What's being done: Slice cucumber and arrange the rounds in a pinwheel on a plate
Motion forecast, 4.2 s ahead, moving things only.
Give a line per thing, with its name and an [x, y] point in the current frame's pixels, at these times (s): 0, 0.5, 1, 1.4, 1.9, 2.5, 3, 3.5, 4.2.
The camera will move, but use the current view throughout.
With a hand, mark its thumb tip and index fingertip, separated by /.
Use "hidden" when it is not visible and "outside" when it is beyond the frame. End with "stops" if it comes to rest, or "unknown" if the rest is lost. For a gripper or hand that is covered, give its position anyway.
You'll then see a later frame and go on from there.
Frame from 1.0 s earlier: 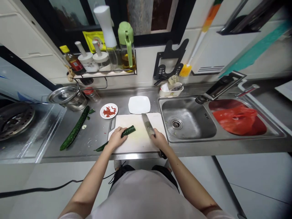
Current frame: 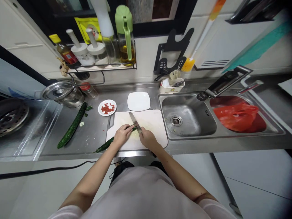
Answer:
kitchen knife with black handle: [140, 131] [139, 131] [142, 137] [141, 135] [142, 137] [140, 135] stops
right hand: [142, 133]/[141, 131] [141, 135]/[140, 133] [145, 142]/[143, 137] [143, 139]/[142, 136] stops

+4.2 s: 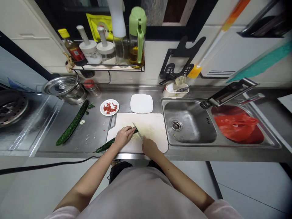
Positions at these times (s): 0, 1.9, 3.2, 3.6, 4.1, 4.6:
kitchen knife with black handle: [142, 137] [143, 136] [151, 135] [151, 134] [152, 134] [143, 133]
right hand: [145, 143]/[143, 140] [143, 141]/[143, 131] [153, 139]/[153, 133] [153, 138]/[153, 133] [153, 135]/[153, 136] [145, 135]/[144, 134]

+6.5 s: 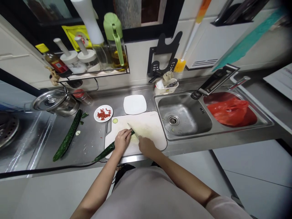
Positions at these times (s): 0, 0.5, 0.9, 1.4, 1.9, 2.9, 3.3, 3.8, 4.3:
kitchen knife with black handle: [138, 137] [139, 138] [137, 136] [136, 135] [138, 136] [133, 130] [135, 133] [141, 139] [146, 134]
left hand: [130, 133]/[132, 130] [130, 133]/[132, 130] [130, 133]/[132, 130] [130, 133]/[132, 130] [130, 133]/[132, 130] [130, 133]/[132, 130] [130, 133]/[132, 130] [130, 132]/[132, 130] [126, 131]/[126, 128]
right hand: [141, 142]/[139, 140] [142, 143]/[140, 142] [140, 139]/[138, 138] [139, 139]/[137, 138] [142, 141]/[140, 141] [135, 133]/[134, 132] [139, 138]/[137, 136] [144, 142]/[143, 142] [150, 138]/[148, 132]

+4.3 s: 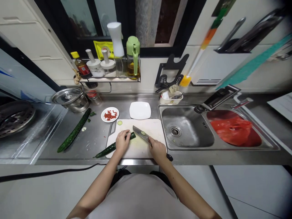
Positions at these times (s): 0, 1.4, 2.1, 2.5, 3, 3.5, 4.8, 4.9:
kitchen knife with black handle: [148, 139] [149, 139] [153, 137] [152, 137] [152, 136] [148, 135] [138, 136] [138, 136]
round cucumber slice: [143, 133] [137, 127] [122, 122] stops
left hand: [130, 133]/[130, 131] [135, 128]/[134, 127] [118, 124]/[119, 122] [118, 124]/[120, 122] [119, 123]/[120, 122] [128, 133]/[129, 132] [132, 136]/[135, 134] [132, 136]/[135, 134]
right hand: [151, 144]/[150, 138] [151, 145]/[151, 137] [154, 142]/[155, 136] [154, 141]/[154, 136] [153, 139]/[153, 136] [150, 136]/[148, 136] [140, 140]/[141, 140] [140, 140]/[140, 140]

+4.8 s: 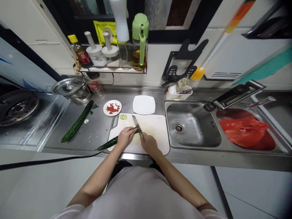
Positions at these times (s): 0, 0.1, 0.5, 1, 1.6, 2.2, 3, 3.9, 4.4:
kitchen knife with black handle: [141, 133] [141, 133] [140, 133] [142, 138] [143, 140] [142, 139] [140, 136] [142, 139] [138, 131]
right hand: [142, 136]/[143, 137] [142, 137]/[143, 137] [142, 137]/[142, 137] [144, 141]/[144, 141] [145, 144]/[144, 143] [144, 142]/[143, 142] [143, 140]/[142, 140] [145, 143]/[143, 143] [141, 136]/[139, 135]

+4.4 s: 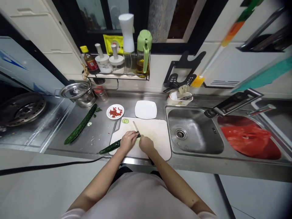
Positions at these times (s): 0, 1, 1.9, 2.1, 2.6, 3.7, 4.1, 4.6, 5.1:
kitchen knife with black handle: [140, 135] [149, 137] [153, 141] [153, 141] [157, 140] [147, 140] [145, 140] [144, 139] [142, 139]
round cucumber slice: [142, 136] [143, 131] [142, 133] [142, 131] [127, 122] stops
left hand: [137, 136]/[139, 134] [133, 131]/[134, 128] [140, 134]/[140, 131] [138, 131]/[138, 130] [126, 123]/[126, 121] [136, 135]/[137, 133] stops
right hand: [142, 140]/[141, 139] [152, 141]/[150, 139] [154, 146]/[153, 137] [155, 146]/[153, 138] [160, 145]/[159, 138] [148, 141]/[148, 143] [146, 142]/[145, 142] [145, 141]/[144, 141] [144, 141]/[144, 141]

